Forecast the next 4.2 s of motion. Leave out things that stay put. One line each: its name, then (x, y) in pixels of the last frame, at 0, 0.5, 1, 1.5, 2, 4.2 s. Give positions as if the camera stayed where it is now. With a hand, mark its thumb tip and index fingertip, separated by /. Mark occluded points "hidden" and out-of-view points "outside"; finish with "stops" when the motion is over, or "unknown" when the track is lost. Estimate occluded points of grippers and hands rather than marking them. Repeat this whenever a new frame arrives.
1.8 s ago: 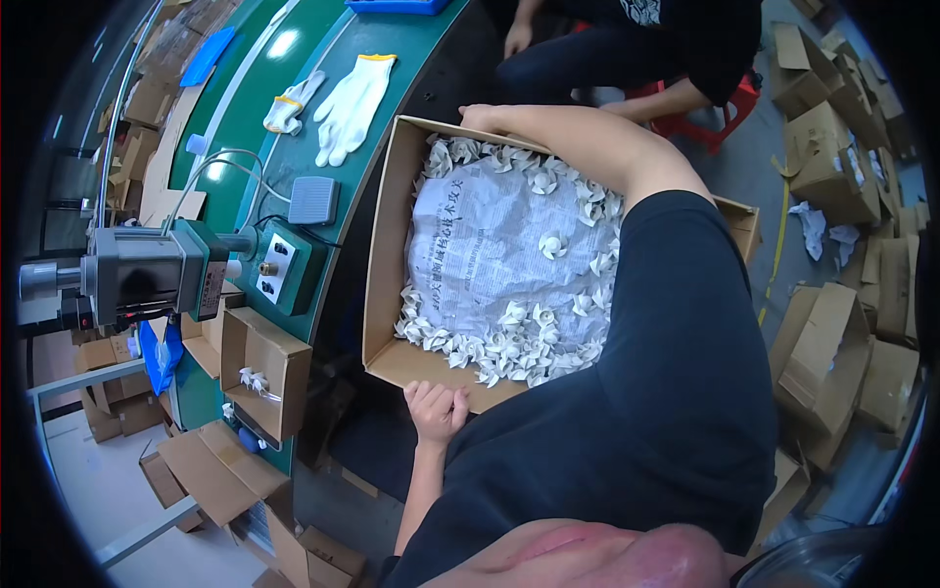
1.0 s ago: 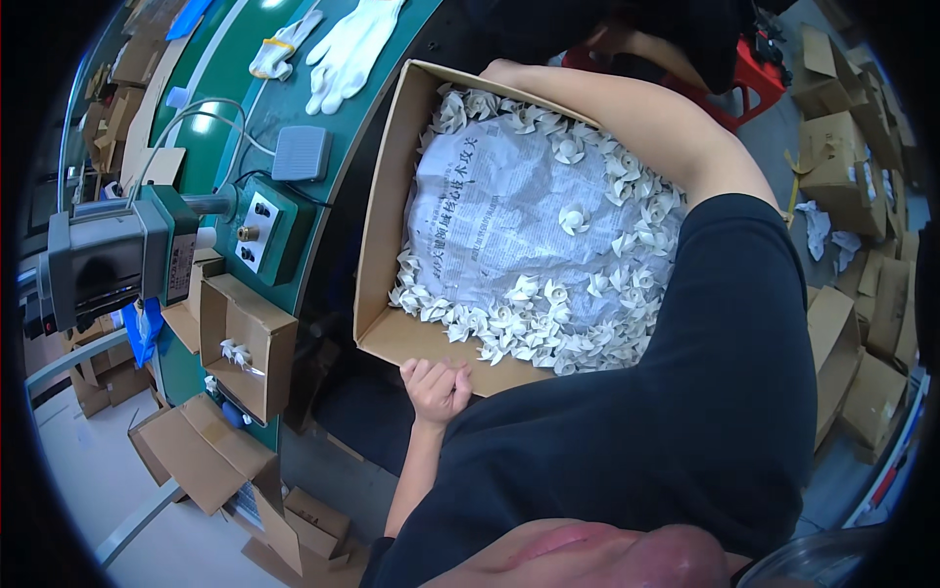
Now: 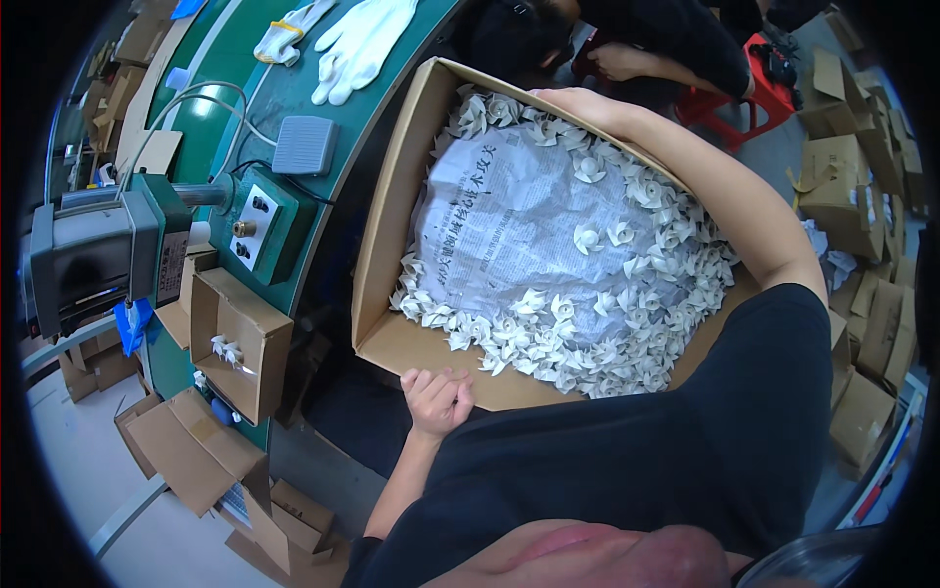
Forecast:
large cardboard box of white fan impellers: (551, 243) (552, 238) (555, 240) (542, 274) (537, 293) (499, 292)
white plastic fan impeller: hidden hidden (542, 14) (542, 14) (601, 109) hidden
left hand: (460, 382)/(467, 383) (464, 379)/(466, 382) (466, 373)/(461, 385) (475, 377)/(461, 389) (477, 376)/(460, 385) (260, 571)/(261, 556)
right hand: (528, 89)/(525, 114) (528, 84)/(525, 108) (546, 85)/(549, 78) outside/(571, 7) (598, 101)/(581, 110) (212, 355)/(203, 328)

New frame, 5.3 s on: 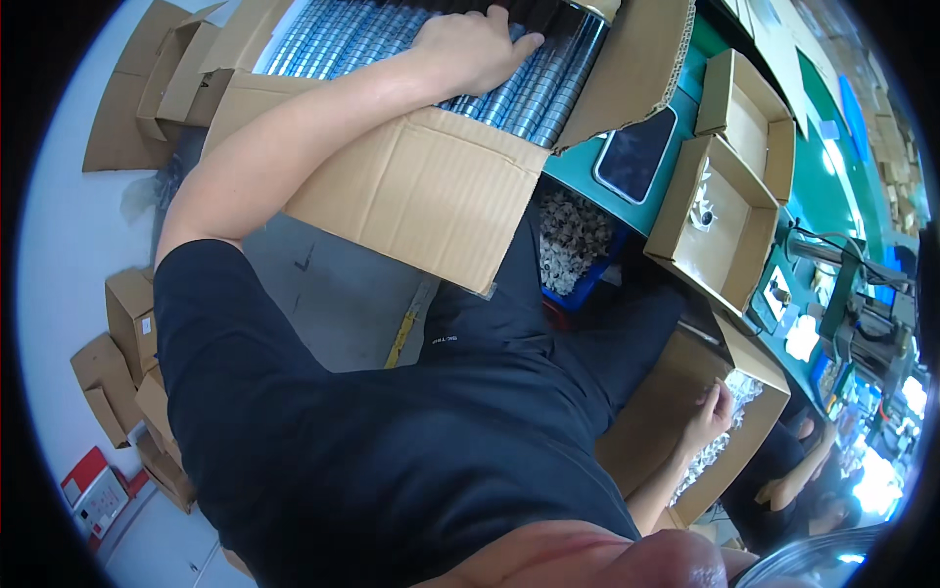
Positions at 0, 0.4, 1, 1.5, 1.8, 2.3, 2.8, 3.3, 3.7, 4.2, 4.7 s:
stack of metal rings: hidden hidden (410, 39) (613, 300) (662, 381) (613, 364) (556, 320) (560, 312) stops
small metal ring: hidden hidden hidden (699, 277) (720, 375) (781, 299) stops
white plastic fan impeller: hidden hidden hidden hidden hidden hidden hidden (707, 448) (797, 316) (791, 299) (718, 190)
left hand: (531, 35)/(485, 39) (479, 3)/(438, 15) outside/(433, 29) (662, 261)/(648, 280) (696, 358)/(683, 371) (644, 352)/(633, 366) (585, 309)/(578, 322) (589, 301)/(581, 312) (586, 297)/(579, 308) stops
right hand: (718, 387)/(716, 379) (706, 379)/(705, 373) (695, 364)/(693, 356) (735, 362)/(741, 329) (707, 367)/(716, 346) (781, 286)/(786, 283) (767, 386)/(773, 380) (701, 446)/(708, 443) (790, 328)/(800, 323) (785, 301)/(796, 295) (800, 300)/(802, 293)

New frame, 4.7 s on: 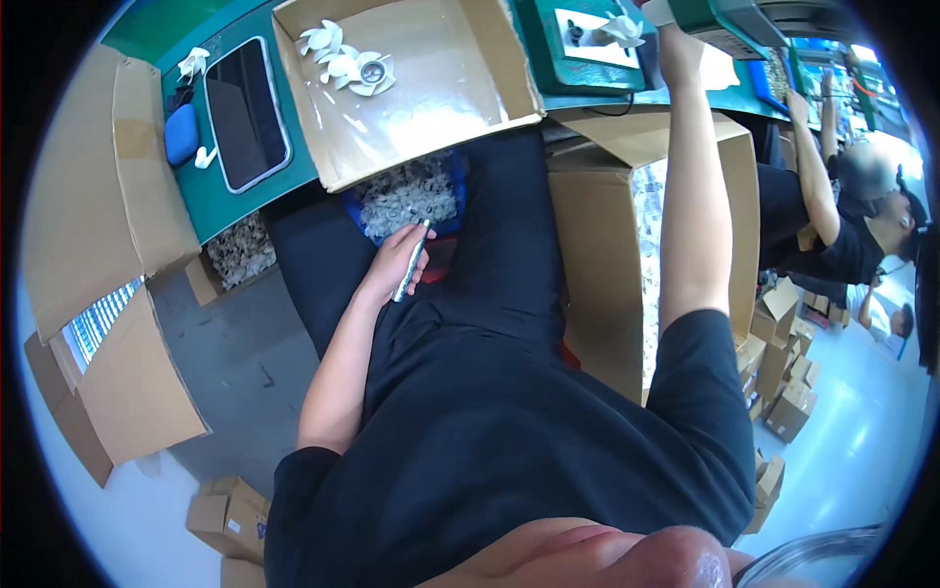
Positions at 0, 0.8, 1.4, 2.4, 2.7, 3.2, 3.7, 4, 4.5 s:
stack of metal rings: (411, 262) (416, 271) (431, 257) (420, 273) (422, 274) (424, 275) (425, 272) stops
small metal ring: hidden hidden (617, 45) (592, 34) (592, 34) (592, 34) (592, 34) (592, 34) hidden
white plastic fan impeller: hidden hidden hidden (604, 193) (623, 198) (647, 42) (606, 28) (384, 59) (384, 59)
left hand: (421, 226)/(431, 238) (426, 229)/(447, 247) (431, 214)/(457, 234) (422, 235)/(438, 247) (422, 232)/(438, 244) (424, 236)/(440, 246) (423, 231)/(440, 242) stops
right hand: (660, 23)/(656, 15) (541, 60)/(571, 16) (606, 58)/(612, 54) (597, 191)/(603, 194) (623, 194)/(627, 195) (648, 54)/(649, 44) (614, 34)/(622, 21) (629, 38)/(634, 26) (622, 27)/(619, 13)

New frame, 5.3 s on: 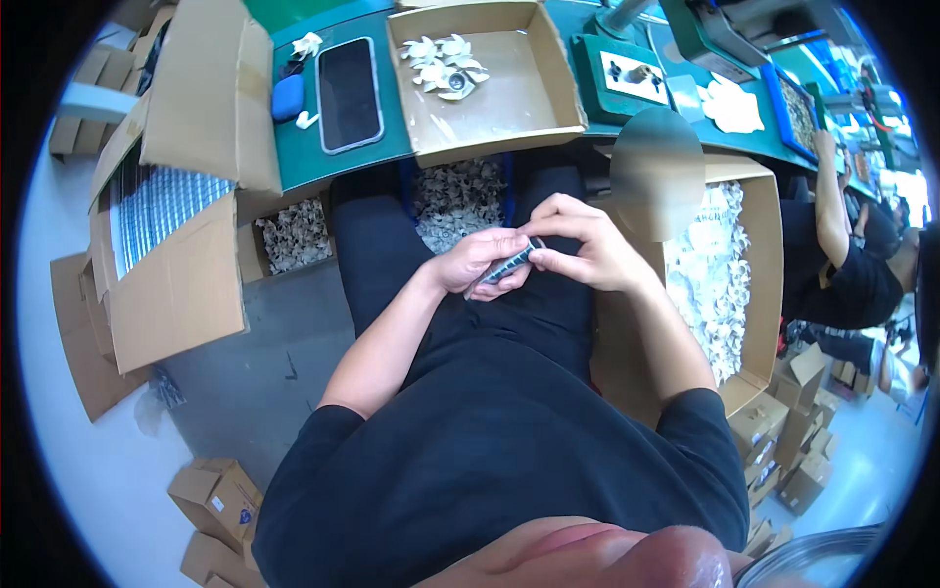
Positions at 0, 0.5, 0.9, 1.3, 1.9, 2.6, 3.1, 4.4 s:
stack of metal rings: (502, 269) (484, 270) (474, 302) (473, 292) (471, 288) (470, 281) (473, 281) (501, 271)
small metal ring: (533, 245) (639, 77) (637, 73) (637, 73) (637, 73) (637, 73) (637, 73) hidden
white plastic fan impeller: hidden hidden hidden (654, 231) (709, 118) (652, 67) (657, 74) hidden
left hand: (518, 230)/(536, 263) (489, 228)/(512, 244) (485, 267)/(500, 280) (486, 258)/(499, 270) (479, 253)/(493, 261) (474, 246)/(488, 254) (478, 247)/(492, 256) (514, 239)/(524, 267)
right hand: (543, 243)/(534, 219) (641, 69)/(648, 68) (671, 102)/(679, 93) (653, 230)/(661, 229) (701, 127)/(722, 127) (652, 75)/(654, 59) (681, 69)/(683, 70) (529, 257)/(519, 237)

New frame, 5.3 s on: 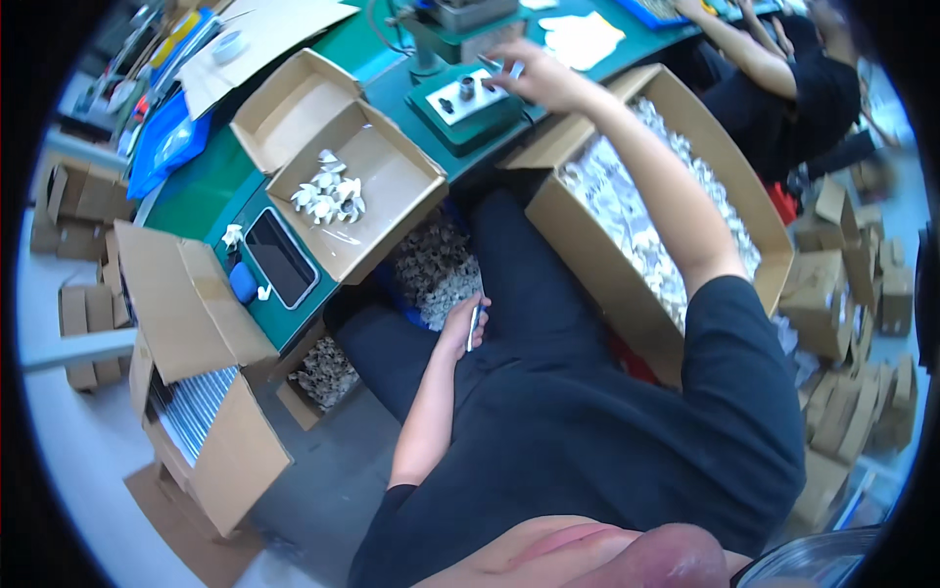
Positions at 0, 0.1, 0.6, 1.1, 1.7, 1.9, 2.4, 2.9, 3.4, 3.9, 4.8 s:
stack of metal rings: (473, 326) (470, 326) (471, 325) (469, 329) (475, 327) (477, 325) (474, 329) (476, 321) (462, 309) (468, 306) (477, 330)
white plastic fan impeller: hidden hidden (579, 179) (634, 116) (469, 80) (469, 81) (500, 67) (477, 78) (371, 224) stops
small metal ring: hidden hidden hidden hidden hidden hidden hidden hidden hidden (473, 235) (477, 84)
left hand: (476, 294)/(486, 306) (475, 294)/(485, 305) (475, 292)/(483, 304) (474, 294)/(481, 305) (477, 293)/(486, 304) (478, 290)/(488, 302) (471, 295)/(481, 304) (471, 295)/(487, 298) (454, 286)/(479, 289) (466, 279)/(489, 298) (474, 292)/(485, 315)
right hand: (497, 72)/(494, 60) (559, 65)/(557, 55) (582, 175)/(583, 165) (616, 128)/(624, 123) (473, 81)/(472, 71) (472, 84)/(470, 74) (499, 48)/(499, 38) (472, 92)/(475, 73) (432, 184)/(418, 159) (481, 233)/(469, 216) (487, 84)/(490, 76)

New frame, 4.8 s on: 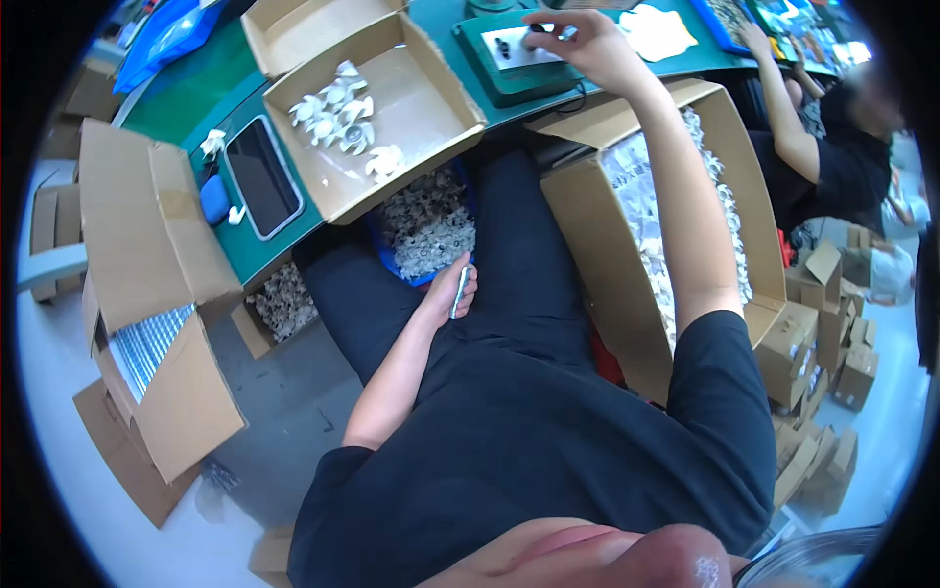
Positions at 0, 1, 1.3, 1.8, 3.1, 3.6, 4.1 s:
stack of metal rings: (460, 291) (459, 288) (460, 286) (463, 282) (455, 261) (469, 272) (467, 299)
white plastic fan impeller: hidden (631, 175) (620, 25) hidden (438, 55) (379, 90) (379, 90)
right hand: (549, 38)/(553, 31) (621, 166)/(626, 162) (618, 41)/(625, 28) (543, 32)/(538, 15) (465, 74)/(470, 18) (531, 160)/(523, 137) (530, 37)/(530, 31)

